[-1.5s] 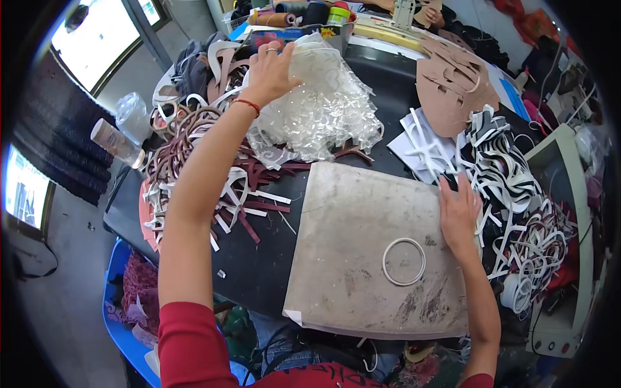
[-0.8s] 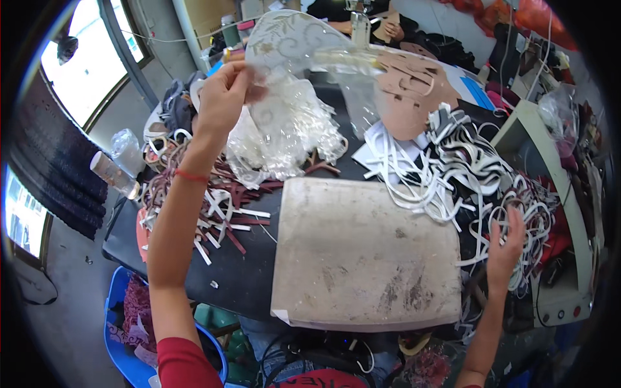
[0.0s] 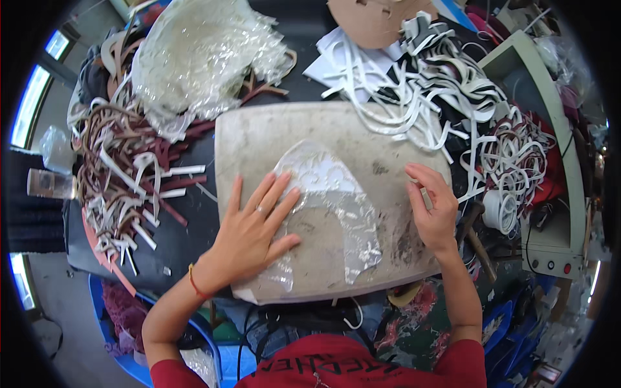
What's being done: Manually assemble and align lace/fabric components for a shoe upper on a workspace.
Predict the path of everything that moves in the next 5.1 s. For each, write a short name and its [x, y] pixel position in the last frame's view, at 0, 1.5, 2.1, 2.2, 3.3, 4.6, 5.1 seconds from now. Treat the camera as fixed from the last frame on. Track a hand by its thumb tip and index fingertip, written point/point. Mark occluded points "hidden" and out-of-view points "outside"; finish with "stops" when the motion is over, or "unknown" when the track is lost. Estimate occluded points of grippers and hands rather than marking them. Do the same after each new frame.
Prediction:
white embroidered lace shoe upper: [318, 184] [304, 177] stops
white branched trim strap: hidden [284, 187] [286, 211] [287, 210] [293, 208] stops
left hand: [295, 243]/[296, 192] [261, 234]/[249, 197] [283, 289]/[262, 254] [281, 286]/[258, 252] [267, 284]/[266, 264] [258, 278]/[255, 261] [257, 277]/[256, 263]
right hand: [411, 186]/[409, 170] [305, 170]/[306, 168] [306, 199]/[308, 210] [303, 200]/[307, 208] [304, 204]/[306, 194] [310, 190]/[309, 192] [312, 194]/[305, 198]

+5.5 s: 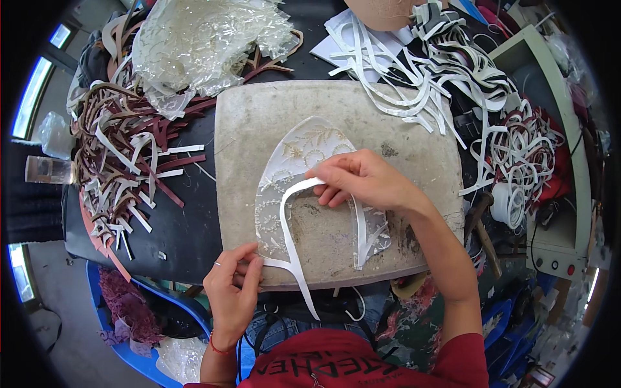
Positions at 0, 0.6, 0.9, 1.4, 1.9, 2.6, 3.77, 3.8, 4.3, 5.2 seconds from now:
white embroidered lace shoe upper: [309, 155] [309, 155] [309, 155] [309, 155] [310, 154] [219, 9] outside outside outside outside
white branched trim strap: [299, 186] [299, 186] [296, 189] [298, 193] [298, 189] [360, 192] [363, 184] stops
left hand: [257, 261]/[253, 246] [261, 259]/[257, 242] [260, 261]/[263, 249] [264, 259]/[270, 247] [270, 171]/[267, 151] outside outside outside [214, 6]/outside outside
right hand: [319, 174]/[309, 180] [328, 179]/[314, 174] [325, 182]/[314, 177] [323, 184]/[318, 181] [319, 183]/[314, 178] [379, 185]/[377, 183] outside outside outside outside

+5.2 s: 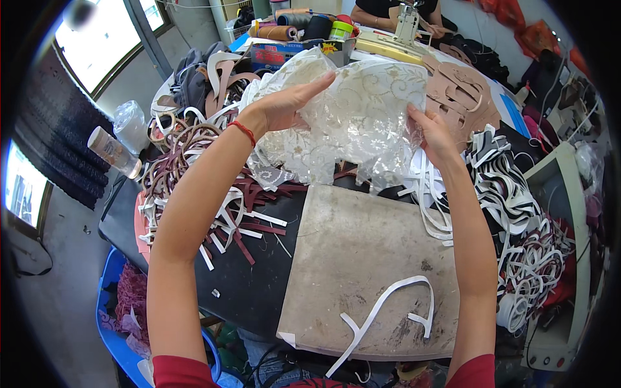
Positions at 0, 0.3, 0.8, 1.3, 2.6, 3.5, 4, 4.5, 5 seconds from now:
white embroidered lace shoe upper: [374, 95] [397, 79] [379, 85] [397, 135] stops
white branched trim strap: [400, 284] [400, 284] [400, 284] [400, 284] [406, 288] [432, 287] [444, 294] [453, 303] [455, 297]
white embroidered lace shoe upper: [398, 97] [433, 81] [452, 66] [467, 69] [382, 236] [367, 266] stops
left hand: [338, 78]/[335, 86] [329, 111]/[331, 104] [301, 76]/[302, 86] [303, 70]/[303, 46] [347, 161]/[345, 142] [327, 343]/[335, 336] [379, 358]/[385, 347] [389, 355]/[390, 350] [389, 356]/[391, 354]
right hand: [407, 111]/[404, 112] [445, 97]/[437, 95] [463, 98]/[454, 95] [483, 108]/[476, 103] [423, 294]/[416, 283] [412, 341]/[406, 331] [407, 353]/[411, 343] [404, 353]/[406, 349] [430, 351]/[434, 345]

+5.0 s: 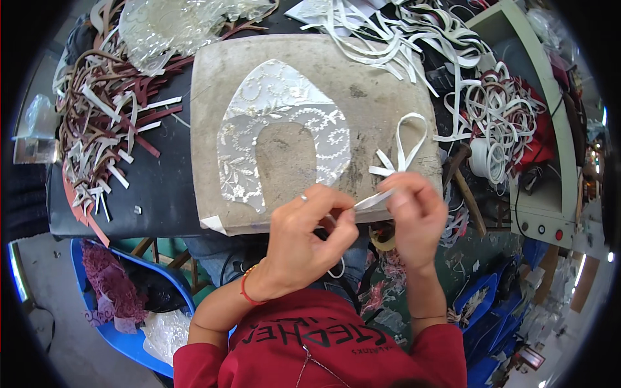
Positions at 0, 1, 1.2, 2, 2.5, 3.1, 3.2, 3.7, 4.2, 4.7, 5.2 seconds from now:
white branched trim strap: [410, 115] [471, 169] [496, 154] [520, 168] [463, 177] [417, 166] [393, 159] [403, 155] [389, 185] [392, 192] [385, 195]
left hand: [346, 213]/[347, 210] [467, 162]/[462, 162] [465, 100]/[459, 111] [436, 279]/[478, 229] [457, 152]/[464, 152] [377, 183]/[384, 180] [376, 183]/[381, 178] [365, 173]/[367, 168] [375, 177]/[379, 174] [376, 182]/[383, 167] [363, 174]/[372, 174]
right hand: [402, 198]/[405, 187] [528, 229]/[528, 220] [497, 255]/[497, 247] [530, 171]/[507, 143] [503, 180]/[518, 144] [419, 174]/[436, 114] [384, 178]/[391, 122] [390, 165]/[390, 144] [400, 169]/[395, 156] [404, 177]/[405, 162] [395, 180]/[393, 159]

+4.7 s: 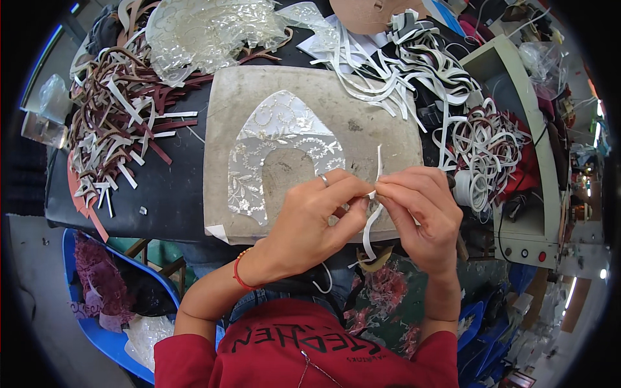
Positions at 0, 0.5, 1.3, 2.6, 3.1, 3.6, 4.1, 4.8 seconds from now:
white branched trim strap: [375, 211] [367, 214] [378, 203] [395, 191] [391, 199] [391, 176] [404, 151] [429, 210]
left hand: [360, 201]/[367, 189] [350, 194]/[358, 195] [353, 193]/[363, 191] [379, 182]/[387, 178] [383, 187]/[387, 179] [361, 152]/[369, 156] [359, 108]/[367, 123] [264, 310]/[364, 308]
right hand: [384, 198]/[385, 184] [377, 201]/[375, 182] [426, 177]/[431, 170] [401, 180]/[401, 171] [406, 181]/[406, 174] [453, 192]/[481, 178] [420, 249]/[426, 244] [463, 175]/[464, 155]

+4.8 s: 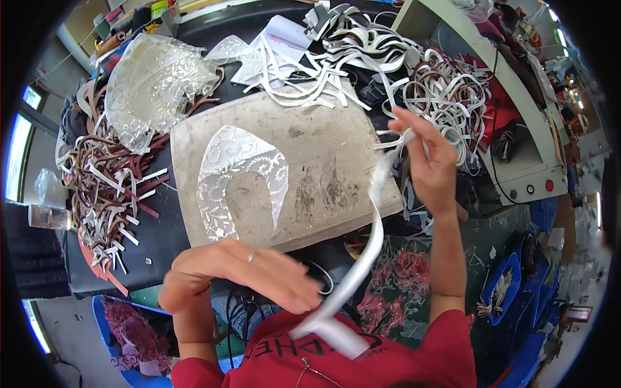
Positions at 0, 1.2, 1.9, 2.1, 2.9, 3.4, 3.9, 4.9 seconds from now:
white branched trim strap: [379, 184] [382, 176] [369, 176] [366, 160] [418, 186] [486, 175] [289, 142] [310, 188]
white embroidered lace shoe upper: [241, 157] [241, 157] [241, 157] [241, 157] [241, 157] [241, 153] [196, 135] [196, 135]
left hand: [160, 288]/[290, 297] [366, 158]/[370, 156] [352, 164]/[355, 167] [332, 145]/[341, 147] [402, 189]/[407, 162] [225, 161]/[204, 137] [266, 165]/[238, 121] [311, 207]/[314, 165]
right hand: [404, 136]/[393, 115] [384, 160]/[384, 148] [391, 153]/[388, 143] [443, 157]/[451, 148] [427, 161]/[423, 139] [454, 130]/[444, 102] [281, 129]/[285, 119] [402, 136]/[379, 135]

